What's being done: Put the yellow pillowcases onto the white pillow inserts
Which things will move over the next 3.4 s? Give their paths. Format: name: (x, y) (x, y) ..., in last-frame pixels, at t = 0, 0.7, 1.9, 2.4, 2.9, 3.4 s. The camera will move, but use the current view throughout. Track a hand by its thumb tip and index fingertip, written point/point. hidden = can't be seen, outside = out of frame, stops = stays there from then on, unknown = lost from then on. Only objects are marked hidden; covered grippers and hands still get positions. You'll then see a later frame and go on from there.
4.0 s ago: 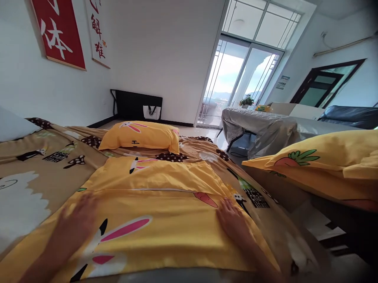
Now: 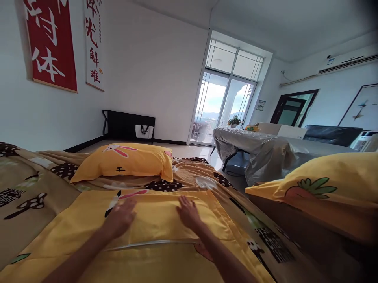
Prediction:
yellow rabbit-print pillowcase: (148, 248) (142, 254) (143, 257) (143, 258) stops
right hand: (179, 209)/(176, 201) (210, 218)/(208, 210) (149, 271)/(143, 259) outside outside outside

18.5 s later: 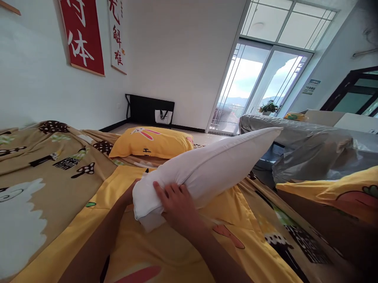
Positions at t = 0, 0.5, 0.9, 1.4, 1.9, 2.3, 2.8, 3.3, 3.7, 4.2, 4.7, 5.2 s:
yellow rabbit-print pillowcase: hidden hidden hidden (155, 242) (153, 237) (146, 246) stops
white pillow insert: (204, 173) (198, 168) (199, 168) (202, 169) (209, 168) (217, 155) (195, 192) (192, 193) (190, 191) (182, 187) stops
right hand: (164, 206)/(156, 183) (155, 201)/(144, 181) (156, 215)/(145, 187) (151, 202)/(144, 189) (154, 193)/(148, 185) (185, 158)/(179, 151) (173, 179)/(177, 175) (157, 188)/(151, 189) (154, 189)/(144, 181) (171, 225)/(160, 180) (171, 205)/(152, 168) (171, 208)/(156, 179)

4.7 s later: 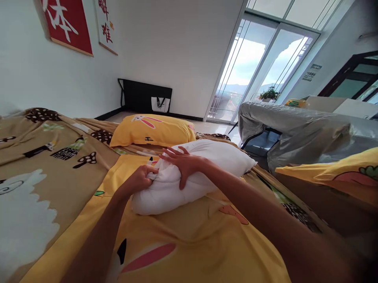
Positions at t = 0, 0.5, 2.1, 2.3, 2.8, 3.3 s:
yellow rabbit-print pillowcase: (168, 226) (168, 226) hidden (163, 240) (142, 222) (151, 222)
white pillow insert: (192, 175) (191, 176) (257, 215) (242, 215) (223, 201) (224, 185)
right hand: (181, 191)/(159, 156) (181, 193)/(163, 166) (215, 195)/(212, 186) (212, 205)/(202, 194) (203, 195)/(193, 188) (201, 181)/(194, 176)

